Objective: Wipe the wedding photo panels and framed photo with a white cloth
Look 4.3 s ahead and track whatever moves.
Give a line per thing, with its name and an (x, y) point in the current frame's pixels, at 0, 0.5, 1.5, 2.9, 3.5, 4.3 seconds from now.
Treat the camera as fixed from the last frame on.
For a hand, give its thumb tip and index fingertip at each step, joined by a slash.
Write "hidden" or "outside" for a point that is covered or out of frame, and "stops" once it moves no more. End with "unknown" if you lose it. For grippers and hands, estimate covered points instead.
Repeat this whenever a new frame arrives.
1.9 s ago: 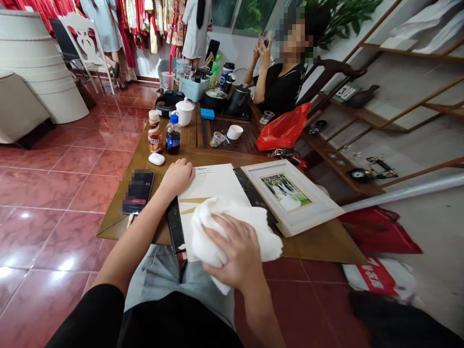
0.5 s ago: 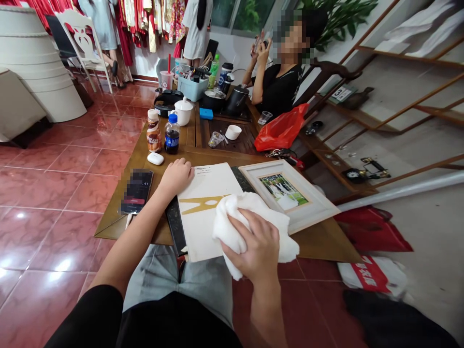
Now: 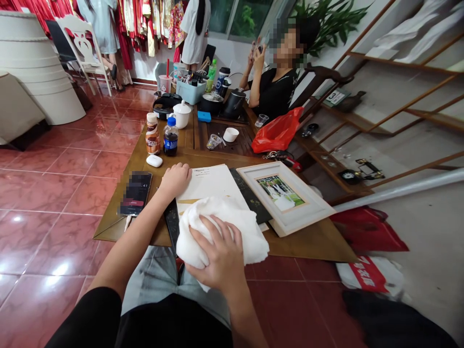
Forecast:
white cloth: (220, 233) (225, 232) (210, 217) (242, 212) (226, 205) (224, 197)
right hand: (184, 256)/(188, 229) (191, 252)/(195, 226) (182, 238)/(179, 212) (217, 213)/(217, 196) (197, 216)/(196, 195) (199, 209)/(195, 192)

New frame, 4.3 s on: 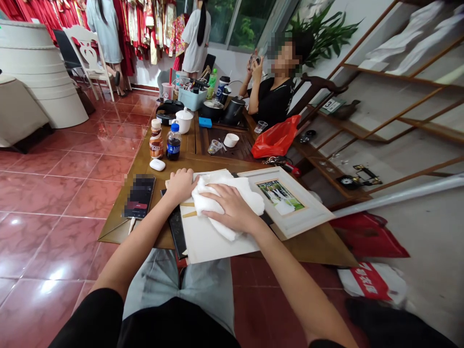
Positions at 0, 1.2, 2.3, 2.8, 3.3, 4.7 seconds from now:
white cloth: (226, 201) (229, 182) (224, 227) (217, 212) (218, 205) (233, 199)
right hand: (202, 212)/(198, 195) (206, 189)/(206, 175) (247, 268)/(226, 254) (221, 247)/(203, 232) (220, 237)/(206, 223) (233, 226)/(221, 211)

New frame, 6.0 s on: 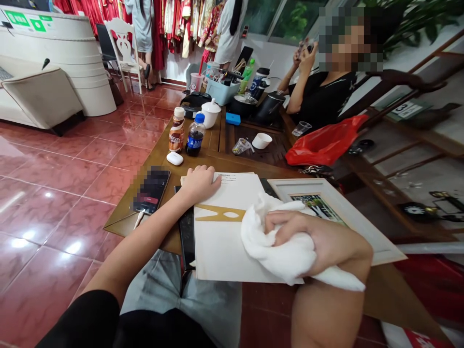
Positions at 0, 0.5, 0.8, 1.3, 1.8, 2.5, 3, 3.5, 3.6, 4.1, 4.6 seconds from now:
white cloth: (279, 242) (249, 208) (252, 244) (243, 210) (227, 232) (228, 215) (241, 203) (244, 209) (249, 200) (245, 217) (245, 234)
right hand: (295, 283)/(278, 256) (235, 232)/(226, 209) (262, 294)/(238, 271) (230, 236)/(216, 210) (223, 274)/(194, 246) (220, 254)/(198, 225) (228, 234)/(212, 208) (232, 242)/(216, 215) (233, 224)/(222, 199) (237, 252)/(219, 227) (241, 273)/(220, 246)

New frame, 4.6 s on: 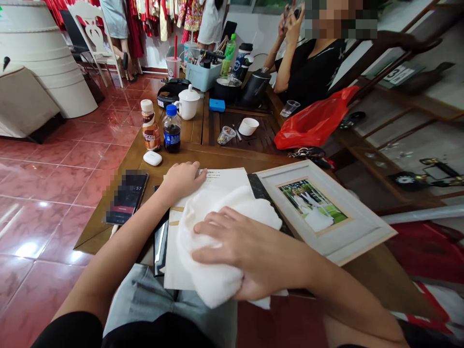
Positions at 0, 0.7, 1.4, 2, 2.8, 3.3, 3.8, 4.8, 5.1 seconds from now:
white cloth: (225, 242) (227, 235) (236, 239) (250, 206) (216, 244) (250, 248) (349, 224) (257, 177) (278, 187)
left hand: (205, 170)/(196, 176) (205, 170)/(196, 176) (205, 170)/(196, 176) (205, 170)/(196, 176) (205, 170)/(196, 175) (204, 171)/(195, 175) (204, 171)/(194, 175) (224, 225)/(215, 206) (227, 283)/(243, 253)
right hand: (220, 288)/(198, 259) (218, 280)/(200, 252) (224, 278)/(208, 253) (236, 213)/(226, 197) (206, 296)/(188, 270) (248, 290)/(224, 265) (333, 245)/(338, 226) (256, 197)/(254, 171) (280, 265)/(290, 240)

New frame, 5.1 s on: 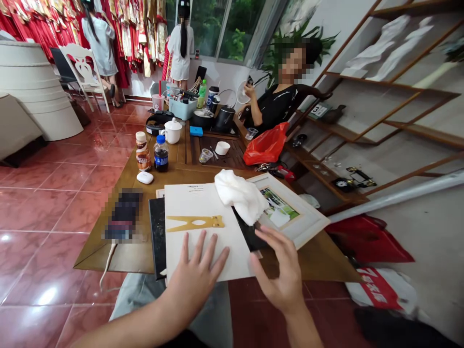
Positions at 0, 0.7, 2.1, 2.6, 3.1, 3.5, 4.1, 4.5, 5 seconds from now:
white wedding couple photo panel with gold stand: (203, 228) (193, 244) (132, 240) (257, 260) (330, 271) (352, 228) (309, 214) (309, 221) (303, 221)
left hand: (218, 278)/(228, 249) (197, 296)/(216, 274) (221, 294)/(204, 262) unknown
right hand: (253, 252)/(255, 230) (247, 292)/(234, 268) outside outside/(306, 292) (374, 324)/(363, 295) (382, 266)/(383, 251) (326, 231)/(325, 226) (318, 236)/(326, 239) (322, 245)/(321, 245)

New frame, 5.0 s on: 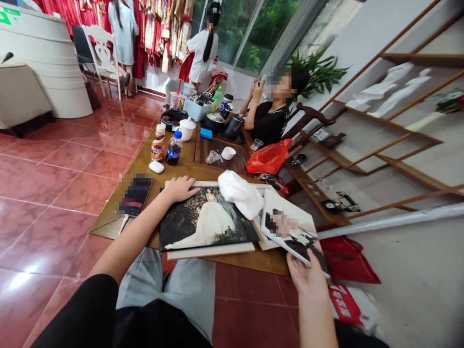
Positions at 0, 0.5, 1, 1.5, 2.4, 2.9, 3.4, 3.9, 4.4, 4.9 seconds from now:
white cloth: (240, 193) (240, 193) (232, 190) (217, 226) (195, 231) (240, 228) (205, 226) (240, 223) (214, 219) (223, 210)
right hand: (303, 248)/(303, 249) (264, 238)/(277, 231) (227, 199)/(228, 181) (206, 257)/(201, 228) (175, 268)/(175, 228) (216, 234)/(223, 214) (182, 249)/(187, 217) (215, 225)/(222, 208) (195, 234)/(198, 208) (202, 219)/(205, 198)

